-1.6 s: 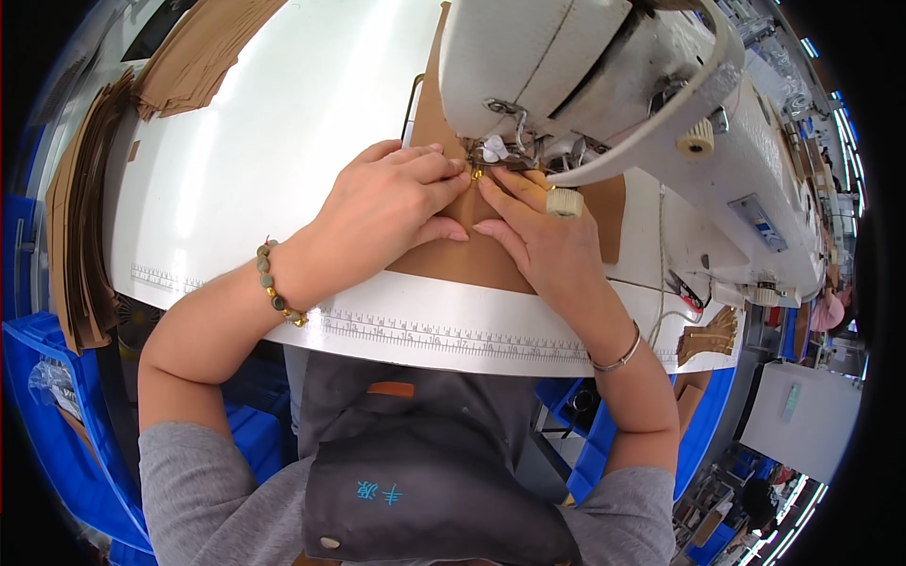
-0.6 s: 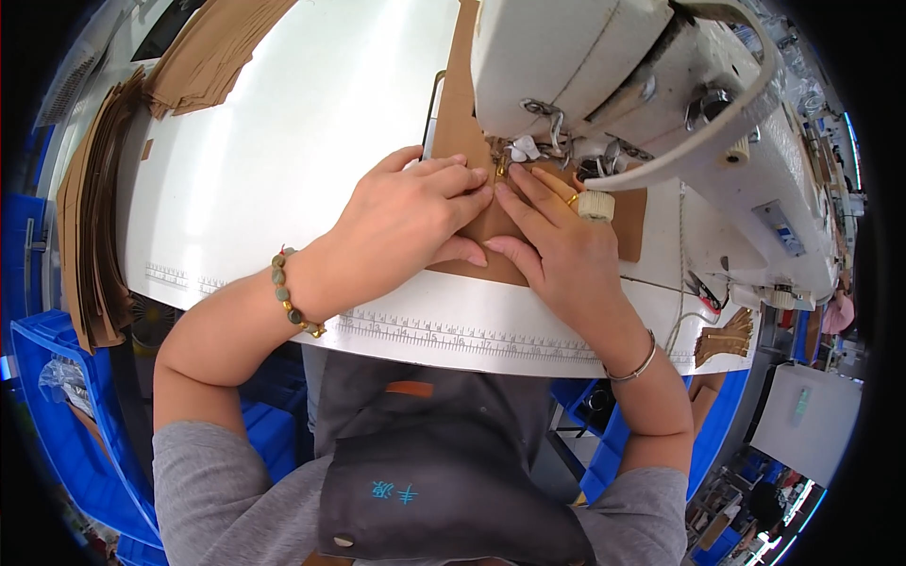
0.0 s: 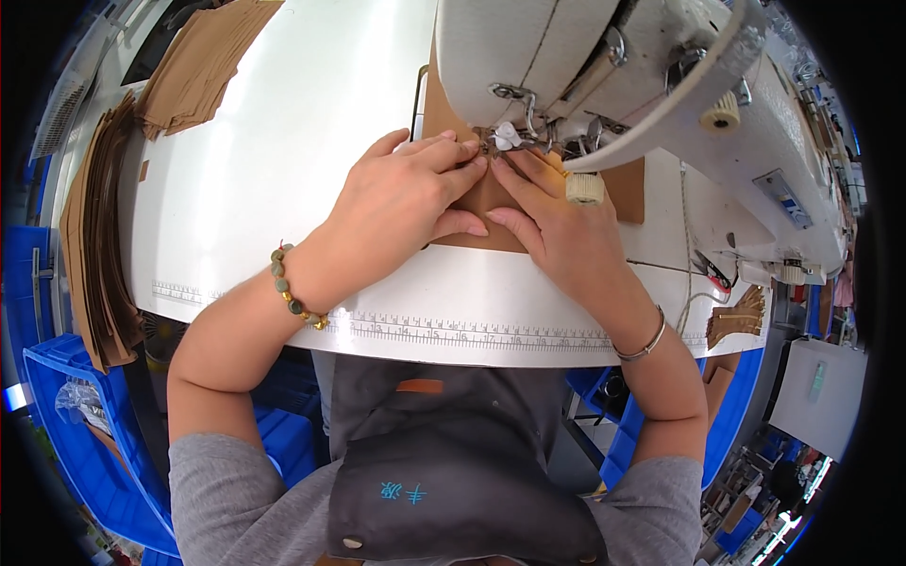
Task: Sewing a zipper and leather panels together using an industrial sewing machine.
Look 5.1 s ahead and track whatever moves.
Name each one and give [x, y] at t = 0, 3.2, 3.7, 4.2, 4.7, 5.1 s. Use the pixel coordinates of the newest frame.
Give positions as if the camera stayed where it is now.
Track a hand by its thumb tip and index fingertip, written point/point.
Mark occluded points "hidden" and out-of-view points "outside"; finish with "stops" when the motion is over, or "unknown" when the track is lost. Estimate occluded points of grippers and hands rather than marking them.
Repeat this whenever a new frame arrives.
brown panel with gold zipper and label: [503, 173] [546, 228] [544, 231] [550, 229] stops
left hand: [477, 231]/[480, 162] [481, 274]/[471, 172] [479, 273]/[471, 171] [476, 276]/[461, 175] [479, 271]/[462, 171] [485, 259]/[471, 161]
right hand: [495, 217]/[499, 161] [828, 277]/[823, 268] [832, 268]/[826, 260] unknown

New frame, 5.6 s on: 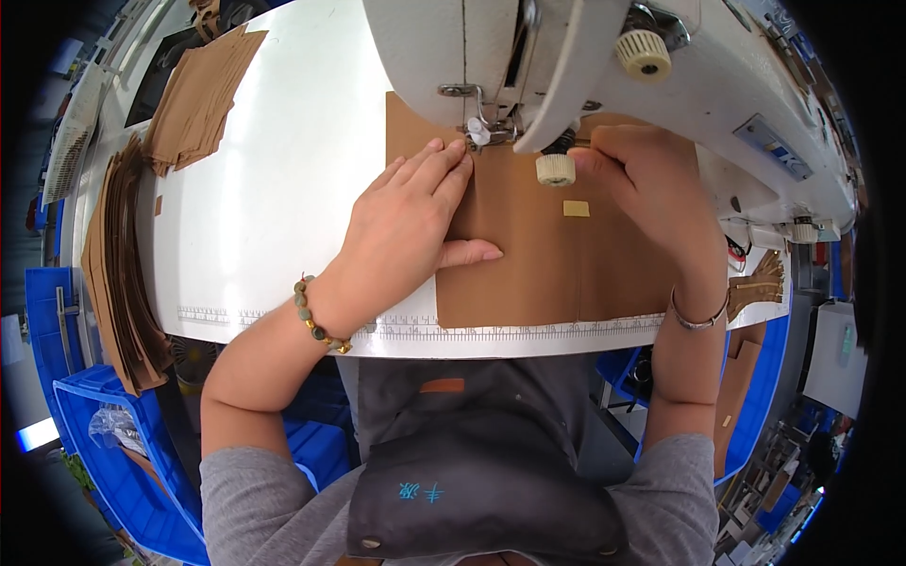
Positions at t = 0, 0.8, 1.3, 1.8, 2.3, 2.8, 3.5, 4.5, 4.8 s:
brown panel with gold zipper and label: [546, 207] [549, 206] [550, 205] [552, 202] [561, 202] [556, 198] [554, 201] [532, 303] [531, 301]
red and black thread snips: [735, 250] [735, 250] [735, 250] [735, 250] [735, 250] [735, 250] [713, 234] [506, 227] [526, 186]
left hand: [489, 252]/[465, 156] [488, 251]/[466, 155] [488, 250]/[464, 157] [490, 245]/[463, 155] [476, 231]/[467, 162] [473, 246]/[468, 162] [490, 260]/[487, 187] [479, 368]/[483, 338] [477, 366]/[482, 338]
right hand: [570, 155]/[610, 171] [585, 116]/[572, 109] [560, 248]/[610, 255] [504, 317]/[546, 315] [337, 254]/[491, 73] [335, 286]/[344, 222] [721, 248]/[719, 227] [522, 241]/[513, 219] [536, 211]/[534, 194]

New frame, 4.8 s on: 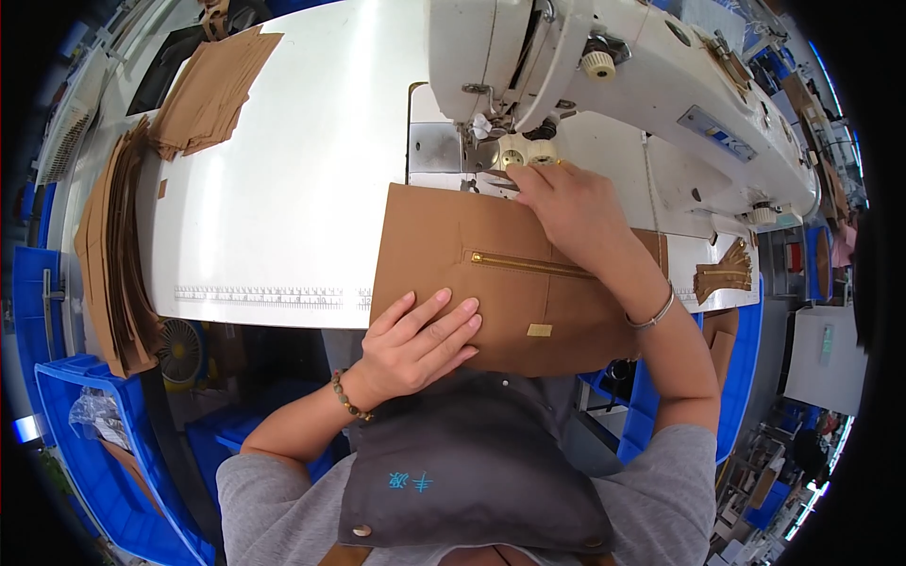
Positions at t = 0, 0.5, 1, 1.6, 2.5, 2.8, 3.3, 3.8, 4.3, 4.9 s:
brown panel with gold zipper and label: [517, 280] [496, 291] [477, 280] [769, 338] [703, 382] [717, 368] stops
red and black thread snips: [512, 180] [655, 232] [697, 281] stops
brown zipper with gold teeth: hidden hidden hidden hidden hidden hidden [704, 268] [717, 271] [662, 306] [553, 319]
left hand: [468, 345]/[473, 317] [432, 343]/[438, 321] [398, 336]/[401, 317] [344, 319]/[325, 278] [395, 289]/[374, 240] [406, 295]/[382, 241] [420, 302]/[397, 250] [421, 304]/[397, 251] [429, 303]/[403, 254] [328, 213]/[324, 183]
right hand: [520, 202]/[519, 187] [647, 245]/[650, 222] [504, 254]/[536, 211] [811, 400]/[807, 389] [689, 361]/[718, 344] [738, 286]/[739, 268] [732, 278]/[731, 262] [740, 278]/[745, 264] [657, 293]/[658, 273] [539, 315]/[543, 298]

